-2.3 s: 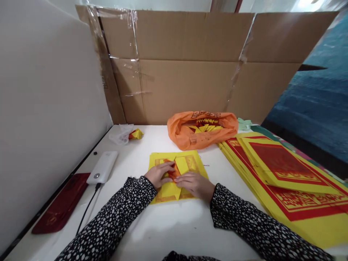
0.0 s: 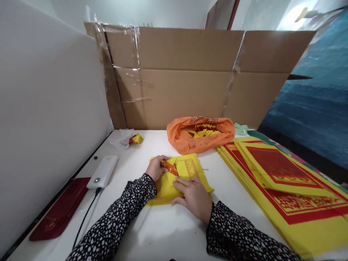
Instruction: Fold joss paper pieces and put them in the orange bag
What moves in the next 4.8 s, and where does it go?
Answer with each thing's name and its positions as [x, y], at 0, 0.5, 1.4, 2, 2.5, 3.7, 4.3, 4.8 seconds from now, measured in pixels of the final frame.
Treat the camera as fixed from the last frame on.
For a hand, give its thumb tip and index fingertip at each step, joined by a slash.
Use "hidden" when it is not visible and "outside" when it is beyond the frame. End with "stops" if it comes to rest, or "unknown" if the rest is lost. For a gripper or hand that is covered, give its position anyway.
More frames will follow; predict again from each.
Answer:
folded yellow and red joss paper: [172, 170] [170, 163] [172, 161] [167, 163] [167, 162] [178, 144] hidden hidden
left hand: [168, 170]/[170, 160] [165, 158]/[165, 158] [165, 157]/[172, 159] [164, 158]/[164, 157] [163, 156]/[162, 161] [170, 163]/[165, 154] [171, 175]/[171, 164] [171, 174]/[171, 164]
right hand: [171, 199]/[171, 183] [172, 171]/[173, 168] [179, 164]/[177, 165] [171, 170]/[172, 162] [174, 166]/[178, 172] [181, 148]/[182, 144] unknown

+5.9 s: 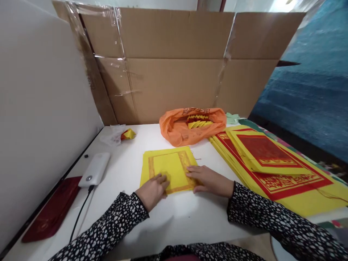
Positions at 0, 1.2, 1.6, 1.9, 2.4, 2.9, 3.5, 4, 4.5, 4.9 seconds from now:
left hand: [166, 194]/[171, 187] [161, 182]/[160, 185] [170, 180]/[172, 167] [170, 177]/[171, 164] [170, 175]/[170, 163] [170, 175]/[170, 163] [171, 177]/[169, 163] [172, 187]/[168, 163] [156, 190]/[163, 175] [146, 180]/[157, 172]
right hand: [193, 194]/[185, 177] [186, 183]/[187, 182] [171, 162]/[174, 161] [170, 157]/[174, 160] [170, 156]/[174, 158] [170, 156]/[174, 158] [170, 156]/[171, 154] [170, 196]/[167, 169] [182, 191]/[180, 169] [180, 176]/[177, 163]

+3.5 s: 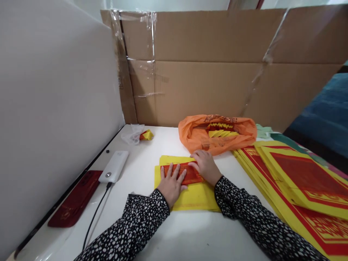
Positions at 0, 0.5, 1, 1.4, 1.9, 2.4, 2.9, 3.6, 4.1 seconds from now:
yellow joss paper sheet with red print: [182, 176] [183, 175] [182, 180] [183, 181] [192, 172] [192, 172] stops
left hand: [187, 187]/[186, 170] [188, 199]/[186, 171] [172, 199]/[179, 183] [161, 184]/[173, 179] [166, 175]/[169, 168] [173, 176]/[177, 175] [177, 183]/[182, 175] [188, 204]/[189, 179] [183, 185]/[184, 171]
right hand: [189, 163]/[189, 161] [186, 209]/[185, 178] [199, 206]/[199, 180] [199, 188]/[197, 174] [181, 179]/[184, 185] [185, 174]/[180, 172] [185, 174]/[180, 173] [195, 189]/[188, 181] [195, 197]/[189, 186]

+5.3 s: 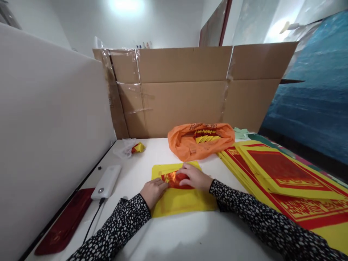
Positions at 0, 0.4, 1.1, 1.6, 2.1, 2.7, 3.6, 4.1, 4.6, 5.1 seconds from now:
yellow joss paper sheet with red print: [175, 178] [183, 177] [184, 178] [185, 178] [186, 179] [186, 179] [186, 178] [177, 188] [178, 183] [179, 182]
left hand: [167, 187]/[170, 187] [161, 178]/[164, 166] [161, 176]/[164, 176] [171, 187]/[174, 181] [171, 187]/[175, 180] [175, 198]/[178, 182] [173, 182]/[178, 166] [175, 196]/[178, 187] [172, 181]/[175, 176] [171, 181]/[175, 178]
right hand: [180, 183]/[176, 175] [171, 181]/[176, 183] [177, 181]/[173, 179] [177, 181]/[173, 181] [177, 181]/[173, 180] [180, 183]/[176, 183] [194, 181]/[193, 169] [190, 191]/[185, 190] [185, 185]/[179, 178] [186, 187]/[181, 180]

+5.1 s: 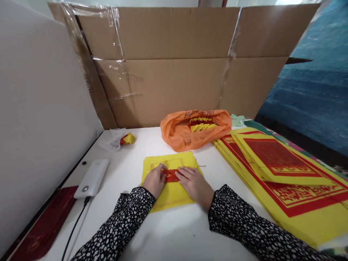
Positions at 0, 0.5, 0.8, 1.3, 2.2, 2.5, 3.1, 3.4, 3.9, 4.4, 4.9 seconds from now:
yellow joss paper sheet with red print: [171, 175] [172, 176] [172, 176] [172, 176] [179, 166] [173, 178] [171, 177] [170, 177] [171, 174] stops
left hand: [163, 175]/[167, 171] [165, 173]/[168, 173] [165, 172]/[169, 173] [164, 175]/[167, 172] [172, 164]/[171, 163] [166, 169]/[168, 172] [169, 185]/[172, 176] [169, 176]/[165, 179] [168, 177]/[164, 180] [168, 177]/[165, 179] [166, 174]/[167, 167]
right hand: [179, 181]/[174, 174] [178, 184]/[174, 174] [178, 184]/[173, 174] [177, 193]/[174, 173] [190, 170]/[201, 148] [182, 189]/[172, 188] [175, 180]/[175, 180] [175, 182]/[170, 178] [173, 204]/[169, 186] [171, 212]/[169, 188] [172, 181]/[173, 162]

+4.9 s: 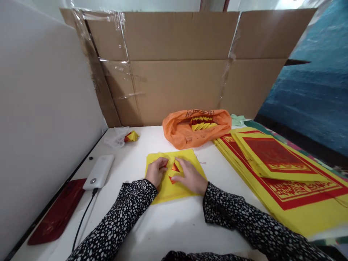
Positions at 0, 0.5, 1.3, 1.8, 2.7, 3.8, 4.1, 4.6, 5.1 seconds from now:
yellow joss paper sheet with red print: [171, 169] [169, 165] [169, 162] [171, 166] [164, 162] [163, 163] [165, 163] [173, 178] [170, 172]
left hand: [168, 169]/[168, 163] [165, 166]/[160, 156] [163, 158]/[159, 157] [164, 159]/[167, 161] [168, 165]/[167, 158] [168, 165]/[163, 154] [166, 165]/[166, 158] [169, 181]/[174, 163] [168, 172]/[168, 171]
right hand: [174, 176]/[174, 158] [171, 183]/[171, 168] [175, 173]/[171, 181] [173, 183]/[171, 194] [176, 168]/[171, 162] [174, 165]/[178, 169] [175, 168]/[175, 155] [178, 188]/[172, 191] [173, 175]/[171, 174]

